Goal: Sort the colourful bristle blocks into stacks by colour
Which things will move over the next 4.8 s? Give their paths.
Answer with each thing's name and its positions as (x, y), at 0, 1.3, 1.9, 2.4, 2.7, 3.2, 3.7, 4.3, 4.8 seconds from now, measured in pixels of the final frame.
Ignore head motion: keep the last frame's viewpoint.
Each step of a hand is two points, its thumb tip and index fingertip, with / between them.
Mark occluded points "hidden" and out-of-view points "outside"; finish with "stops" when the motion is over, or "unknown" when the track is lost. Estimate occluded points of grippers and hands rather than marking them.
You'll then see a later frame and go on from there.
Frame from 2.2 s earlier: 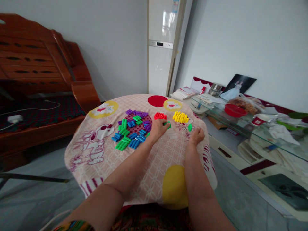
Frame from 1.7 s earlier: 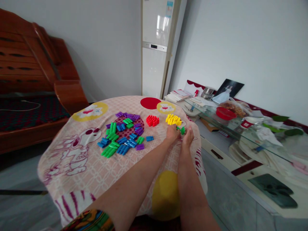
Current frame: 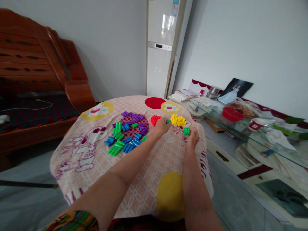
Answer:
green bristle block: (168, 122) (181, 130) hidden hidden hidden hidden hidden hidden hidden
green bristle block: (118, 127) (118, 127) (124, 122) (129, 118) (168, 130) (178, 129) (181, 131) hidden hidden
left hand: (169, 123)/(169, 125) (180, 135)/(180, 127) (121, 128)/(115, 124) (133, 119)/(133, 116) (168, 133)/(170, 128) (181, 129)/(180, 130) (181, 128)/(180, 128) (130, 132)/(130, 126) (121, 135)/(124, 130)

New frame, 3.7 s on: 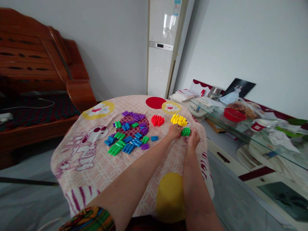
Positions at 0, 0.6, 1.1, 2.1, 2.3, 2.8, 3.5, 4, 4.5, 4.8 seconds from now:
green bristle block: (119, 136) hidden hidden (179, 140) (180, 139) (183, 135) (182, 132) hidden hidden hidden
left hand: (182, 128)/(181, 128) (131, 132)/(131, 126) (121, 134)/(125, 129) (177, 144)/(179, 139) (179, 141)/(178, 138) (180, 136)/(182, 136) (178, 132)/(180, 129) (123, 125)/(124, 125) (117, 150)/(123, 142) (116, 148)/(119, 143)

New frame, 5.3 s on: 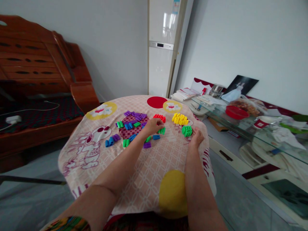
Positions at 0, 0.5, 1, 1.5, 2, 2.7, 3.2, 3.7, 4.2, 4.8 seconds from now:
green bristle block: (162, 131) (181, 136) (181, 136) (182, 134) (183, 132) hidden hidden hidden hidden hidden
green bristle block: (120, 124) (120, 124) (120, 124) (120, 124) (120, 124) (122, 123) (149, 116) (186, 121) (186, 127) hidden
left hand: (163, 127)/(163, 127) (182, 133)/(181, 131) (179, 139)/(180, 135) (179, 129)/(178, 132) (183, 127)/(181, 128) (124, 123)/(124, 121) (149, 117)/(151, 113) (183, 123)/(186, 120) (184, 122)/(184, 123) (149, 133)/(151, 133)

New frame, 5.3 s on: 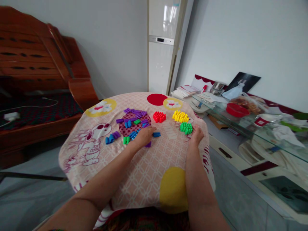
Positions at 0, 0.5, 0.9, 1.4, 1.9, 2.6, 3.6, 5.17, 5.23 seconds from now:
green bristle block: (162, 134) (176, 133) (183, 136) (184, 135) (182, 130) hidden hidden hidden hidden
green bristle block: (137, 121) (137, 121) (137, 121) (137, 121) (137, 121) (137, 121) (144, 121) hidden hidden
left hand: (150, 134)/(156, 131) (172, 133)/(177, 132) (176, 134)/(180, 133) (182, 138)/(183, 137) (180, 133)/(182, 131) (167, 126)/(169, 124) (144, 125)/(144, 122) (131, 129)/(131, 128) (129, 134)/(128, 133)

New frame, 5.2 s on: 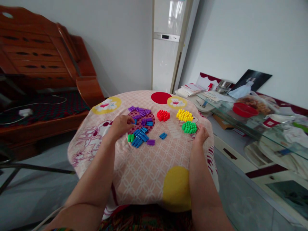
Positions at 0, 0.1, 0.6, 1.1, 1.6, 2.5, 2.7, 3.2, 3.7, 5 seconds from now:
green bristle block: (131, 138) (130, 139) (148, 130) (174, 129) (194, 129) hidden hidden hidden hidden hidden
left hand: (135, 127)/(135, 126) (133, 132)/(132, 131) (148, 128)/(144, 128) (160, 138)/(160, 137) (156, 135)/(157, 135) (120, 122)/(121, 119) (100, 123)/(101, 118) (105, 129)/(106, 126) (131, 124)/(130, 121) (137, 124)/(139, 123)
right hand: (201, 127)/(197, 124) (202, 127)/(197, 124) (172, 129)/(171, 125) unknown

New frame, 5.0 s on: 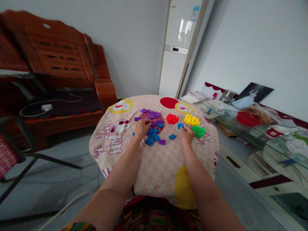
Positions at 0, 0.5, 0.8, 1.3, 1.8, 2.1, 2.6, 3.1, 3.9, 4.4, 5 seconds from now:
blue bristle block: (160, 125) (160, 125) (160, 125) (164, 128) (177, 128) (178, 128) (178, 131) stops
blue bristle block: hidden hidden hidden hidden (155, 131) (155, 131) (162, 127) (169, 124) (176, 128) stops
blue bristle block: hidden hidden hidden hidden (149, 133) (149, 133) (149, 133) (149, 133) (149, 133) (158, 130) (169, 127)
left hand: (150, 124)/(152, 123) (154, 126)/(157, 124) (159, 125)/(161, 121) (164, 130)/(166, 126) (176, 132)/(177, 128) (178, 132)/(178, 128) (158, 130)/(158, 127) (170, 127)/(170, 125) (176, 132)/(176, 126) (151, 137)/(156, 133) (165, 128)/(168, 125)

